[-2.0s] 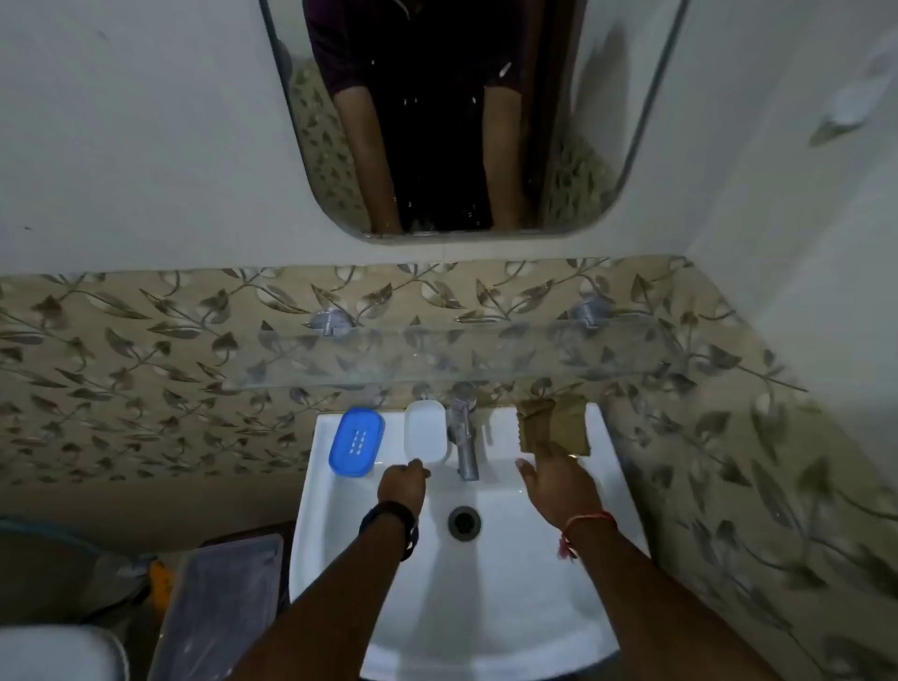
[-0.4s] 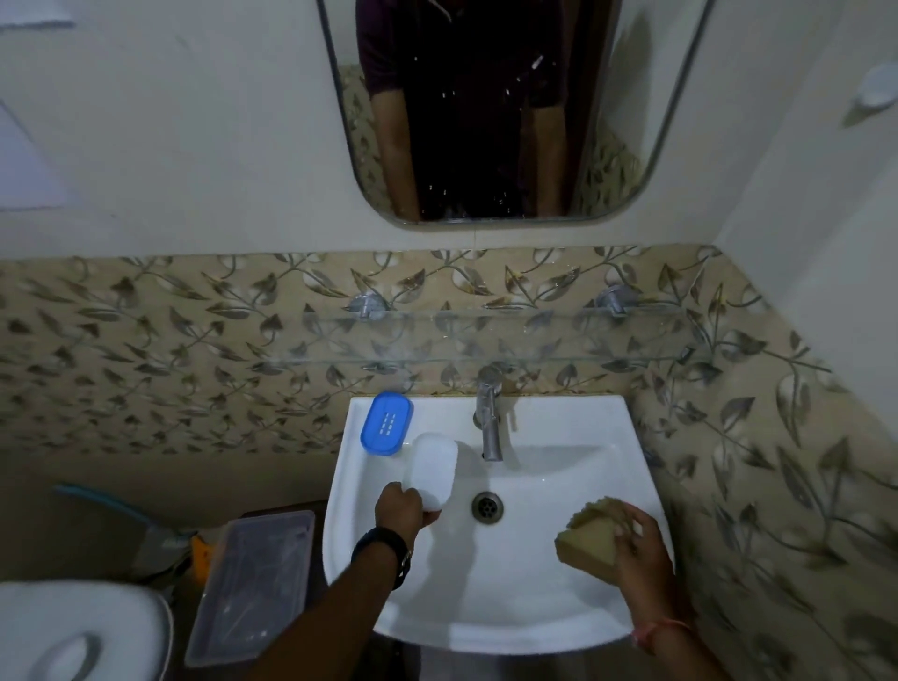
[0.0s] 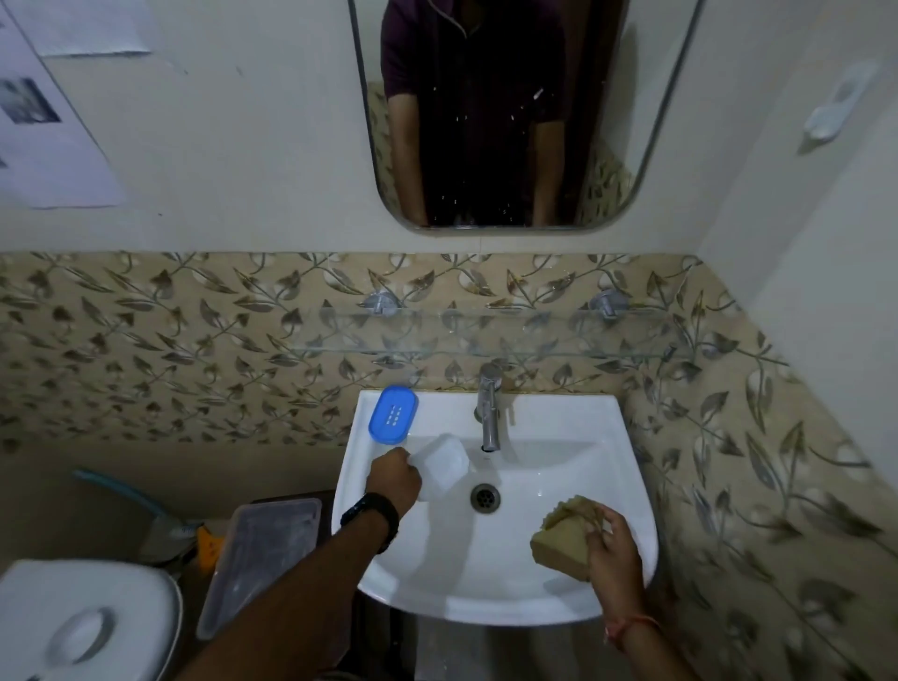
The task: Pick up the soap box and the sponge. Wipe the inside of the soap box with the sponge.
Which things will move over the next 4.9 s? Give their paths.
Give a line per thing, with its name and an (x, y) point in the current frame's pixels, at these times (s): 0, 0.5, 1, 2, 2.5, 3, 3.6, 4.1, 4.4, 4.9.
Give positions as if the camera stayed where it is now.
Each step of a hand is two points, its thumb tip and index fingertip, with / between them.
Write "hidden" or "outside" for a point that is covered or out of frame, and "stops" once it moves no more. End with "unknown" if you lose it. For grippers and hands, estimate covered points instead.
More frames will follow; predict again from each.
white plastic soap box: (439, 466) (478, 433) (483, 435) (482, 449) (485, 421) (497, 413) (485, 388) (494, 395) (489, 406) (503, 424)
olive-brown sponge cloth: (565, 539) (567, 563) (558, 549) (527, 446) (505, 425) (517, 421) (508, 399) (509, 409) (509, 405) (527, 416)
left hand: (404, 466)/(406, 469) (415, 460)/(433, 456) (447, 431)/(453, 426) (463, 423)/(494, 439) (482, 426)/(517, 427) (489, 417)/(522, 415) (479, 392)/(516, 393) (480, 389)/(520, 394) (480, 401)/(517, 406) (495, 424)/(529, 428)
right hand: (587, 533)/(584, 510) (590, 559)/(588, 536) (580, 541)/(580, 521) (533, 453)/(529, 447) (487, 432)/(489, 410) (513, 416)/(508, 410) (497, 422)/(484, 416) (506, 421)/(497, 426) (494, 415)/(484, 406) (504, 421)/(500, 415)

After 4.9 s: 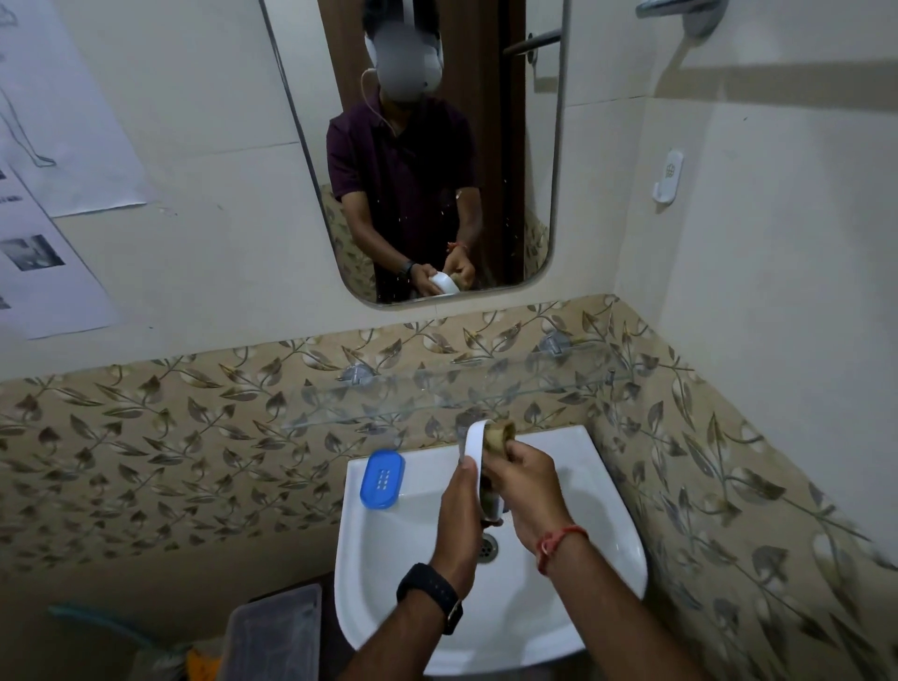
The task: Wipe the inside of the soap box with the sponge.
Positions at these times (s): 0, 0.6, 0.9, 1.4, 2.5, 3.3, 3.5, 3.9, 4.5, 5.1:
white plastic soap box: (477, 461) (437, 456) (459, 455) (464, 448) (478, 458) (465, 448) (465, 435) (474, 430) (446, 431) (443, 442)
olive-brown sponge cloth: (495, 449) (556, 455) (507, 443) (504, 414) (487, 421) (501, 461) (480, 486) (492, 465) (469, 501) (485, 500)
left hand: (469, 461)/(500, 459) (413, 449)/(446, 446) (433, 445)/(461, 440) (456, 441)/(462, 437) (452, 437)/(480, 448) (437, 424)/(456, 432) (441, 426)/(453, 422) (458, 442)/(459, 415) (411, 425)/(435, 421) (419, 445)/(437, 444)
right hand: (477, 456)/(473, 452) (545, 442)/(539, 432) (497, 438)/(494, 424) (505, 435)/(494, 416) (514, 433)/(495, 425) (503, 445)/(493, 427) (485, 475)/(472, 457) (497, 459)/(483, 439) (462, 480)/(453, 463) (485, 468)/(507, 491)

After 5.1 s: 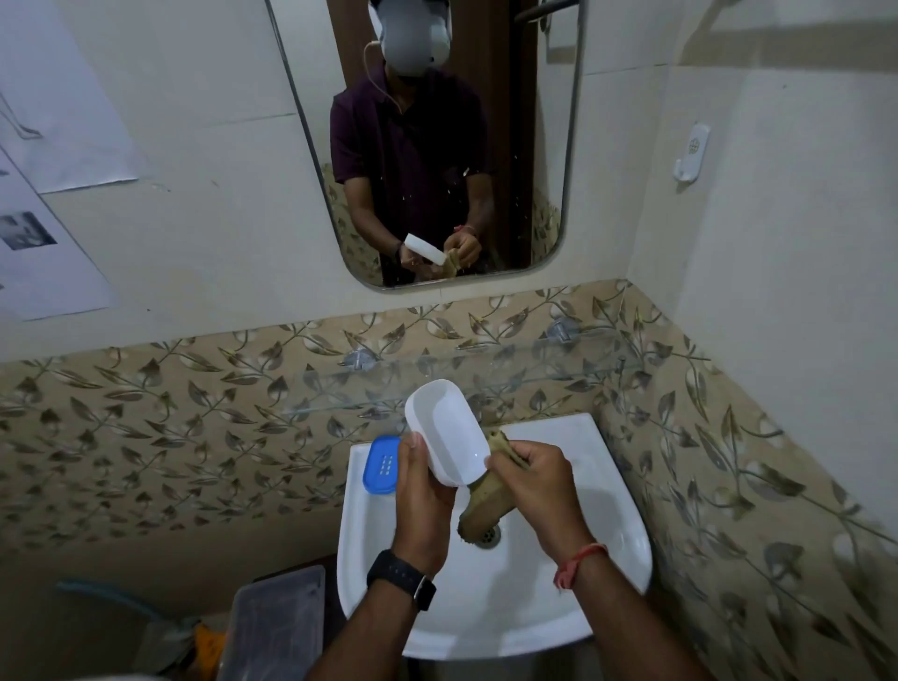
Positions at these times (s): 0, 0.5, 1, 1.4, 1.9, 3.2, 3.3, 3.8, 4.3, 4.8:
white plastic soap box: (448, 431) (444, 429) (451, 424) (496, 432) (444, 432) (435, 436) (440, 434) (423, 438) (428, 437) (455, 456)
olive-brown sponge cloth: (490, 491) (489, 499) (520, 477) (497, 509) (571, 490) (534, 448) (503, 432) (442, 423) (552, 499) (484, 434)
left hand: (422, 435)/(442, 433) (418, 425)/(426, 403) (452, 427)/(418, 383) (494, 438)/(470, 396) (420, 424)/(431, 405) (406, 422)/(434, 411) (408, 420)/(444, 411) (428, 427)/(445, 415) (411, 424)/(403, 399) (498, 467)/(440, 383)
right hand: (491, 459)/(513, 483) (504, 482)/(491, 489) (534, 468)/(521, 458) (494, 471)/(482, 480) (590, 471)/(551, 454) (536, 431)/(521, 417) (501, 423)/(489, 415) (432, 422)/(417, 417) (556, 470)/(551, 483) (503, 455)/(474, 430)

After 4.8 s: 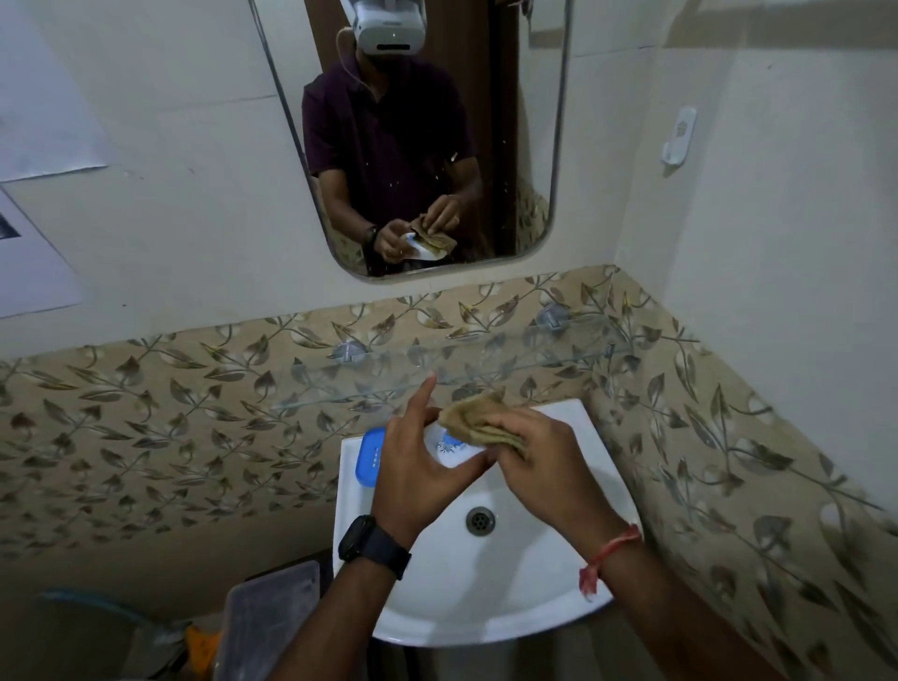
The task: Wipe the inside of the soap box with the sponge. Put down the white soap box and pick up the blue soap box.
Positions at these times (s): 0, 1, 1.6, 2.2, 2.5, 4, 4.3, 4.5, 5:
white plastic soap box: (453, 444) (471, 439) (488, 421) hidden hidden (439, 457) stops
olive-brown sponge cloth: (481, 421) (476, 406) (484, 521) hidden hidden hidden hidden hidden hidden
left hand: (497, 453)/(436, 372) (503, 452)/(444, 369) (503, 432)/(468, 393) unknown
right hand: (501, 441)/(471, 417) (511, 413)/(477, 398) (479, 470)/(457, 456) unknown

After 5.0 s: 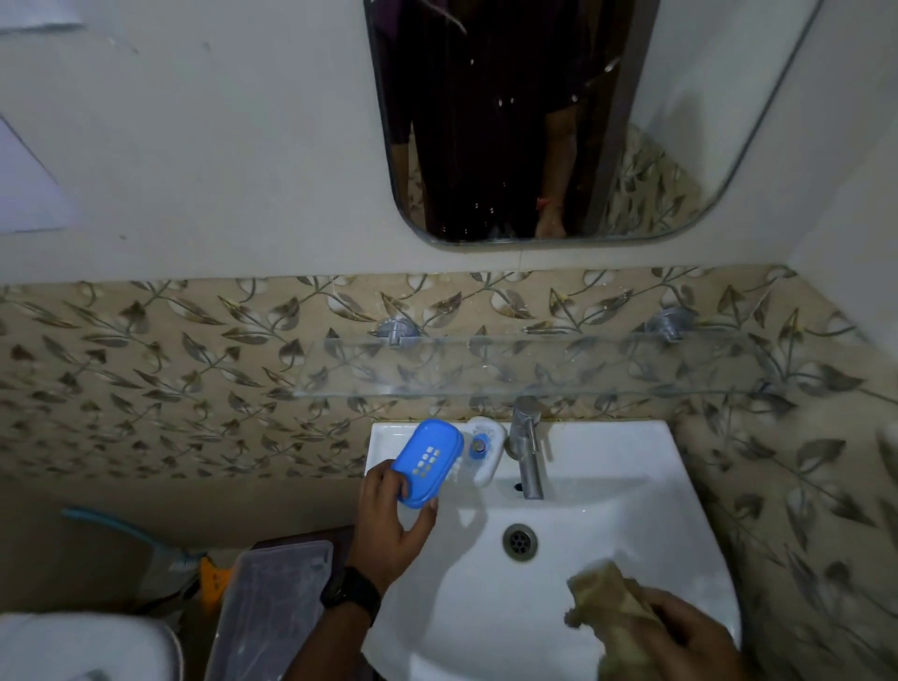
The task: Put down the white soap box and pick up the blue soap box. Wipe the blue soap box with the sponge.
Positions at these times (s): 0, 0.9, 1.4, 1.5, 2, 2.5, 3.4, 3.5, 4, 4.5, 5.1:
olive-brown sponge cloth: hidden (575, 534) (552, 498) (569, 489) (620, 542) (558, 559) (622, 506) (685, 472) (537, 448) (601, 558) (501, 483)
blue perforated soap box: hidden (516, 479) (526, 476) (535, 486) (503, 444) (562, 461) (522, 457) (511, 454) (517, 469) (498, 454) (497, 447)

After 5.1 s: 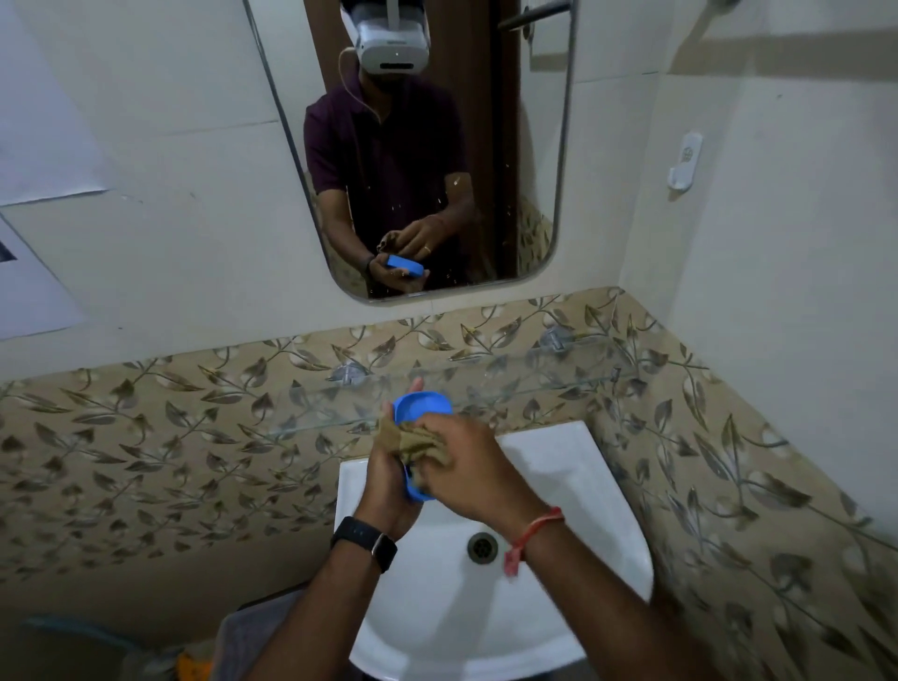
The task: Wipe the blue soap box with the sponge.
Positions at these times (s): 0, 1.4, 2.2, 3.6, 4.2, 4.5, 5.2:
olive-brown sponge cloth: (414, 445) (465, 495) (513, 428) (475, 465) (474, 434) (469, 461) (453, 460)
blue perforated soap box: (421, 435) (443, 444) (465, 439) (445, 453) (452, 446) (440, 430) (443, 427)
left hand: (391, 402)/(425, 388) (418, 399)/(453, 401) (432, 421)/(453, 424) (408, 439)/(430, 438) (423, 429)/(446, 429) (393, 424)/(422, 416) (403, 429)/(425, 434)
right hand: (425, 459)/(411, 462) (463, 498)/(443, 485) (498, 437)/(501, 416) (495, 480)/(467, 453) (486, 439)/(465, 406) (489, 476)/(462, 446) (459, 460)/(450, 432)

